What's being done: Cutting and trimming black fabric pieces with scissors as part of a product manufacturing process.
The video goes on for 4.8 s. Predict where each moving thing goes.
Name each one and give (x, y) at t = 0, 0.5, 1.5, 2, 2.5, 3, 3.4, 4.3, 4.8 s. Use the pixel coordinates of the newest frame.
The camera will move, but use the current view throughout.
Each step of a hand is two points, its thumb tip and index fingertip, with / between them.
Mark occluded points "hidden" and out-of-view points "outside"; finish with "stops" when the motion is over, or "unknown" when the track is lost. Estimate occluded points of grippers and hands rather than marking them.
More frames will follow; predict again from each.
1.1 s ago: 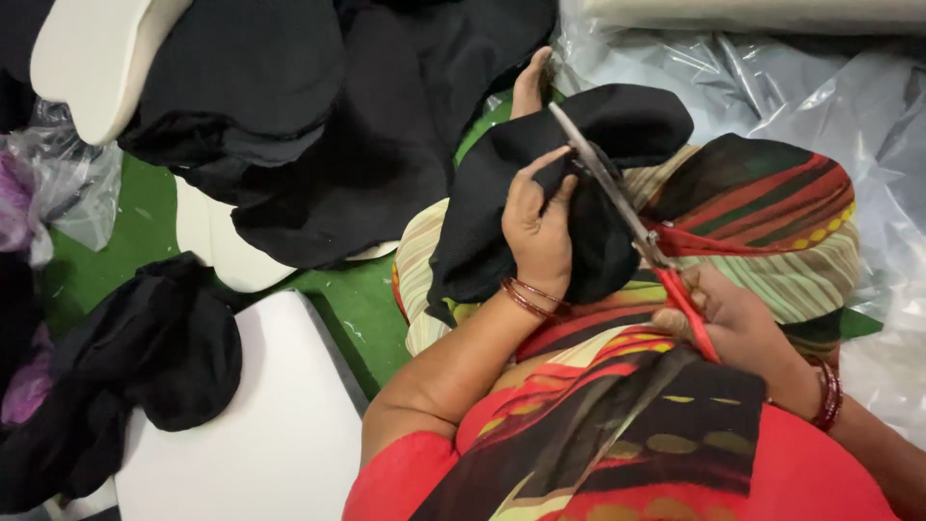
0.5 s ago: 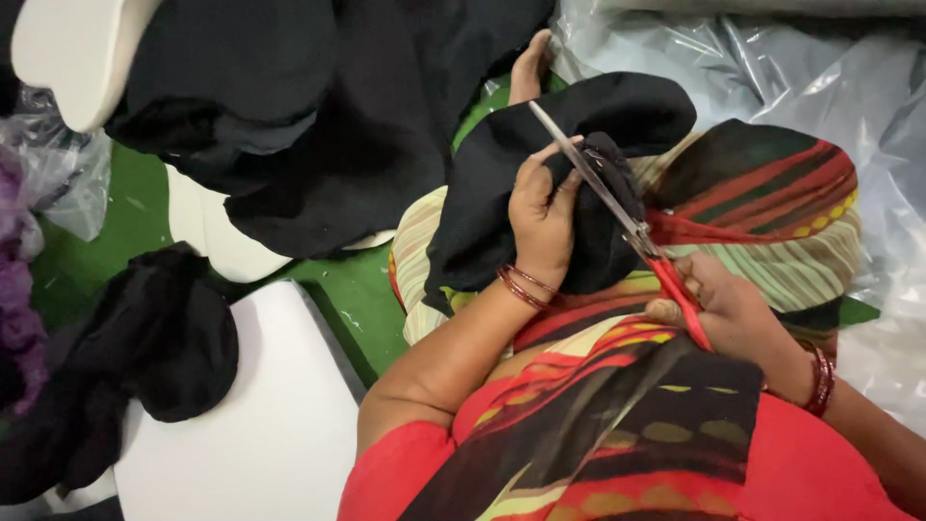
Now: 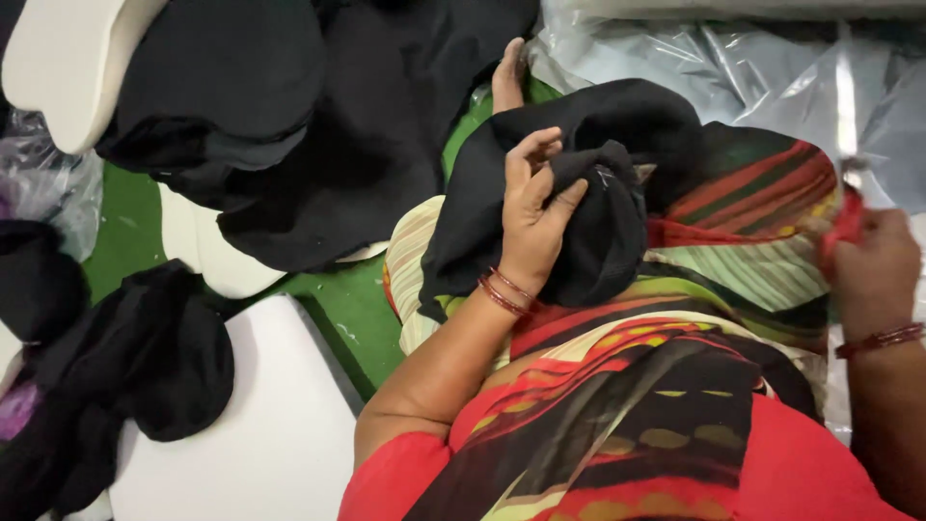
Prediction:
red-handled scissors: (848, 181) (855, 263) (855, 289) stops
black fabric cover: (564, 188) (575, 204) stops
left hand: (585, 183)/(583, 162) (597, 191)/(602, 190) (616, 213)/(612, 201) (626, 214)/(615, 204) (623, 213)/(615, 202) (623, 205)/(621, 195) (619, 204)/(622, 196) (614, 178)/(629, 199) (623, 178)/(635, 202)
right hand: (818, 234)/(851, 239) (846, 275)/(858, 288) (710, 175)/(702, 185) (647, 225)/(665, 205) (731, 177)/(744, 193) (650, 225)/(655, 217) (718, 185)/(722, 180) (658, 221)/(665, 205) (652, 218)/(657, 203)

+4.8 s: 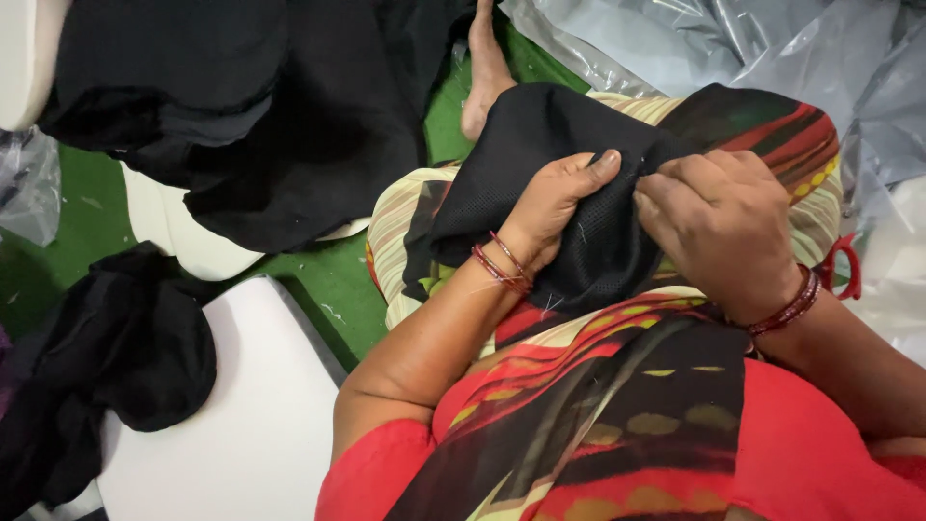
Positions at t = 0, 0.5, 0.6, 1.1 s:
right hand: (638, 202)/(643, 186) (671, 197)/(682, 182) (650, 205)/(657, 179) (713, 172)/(715, 182)

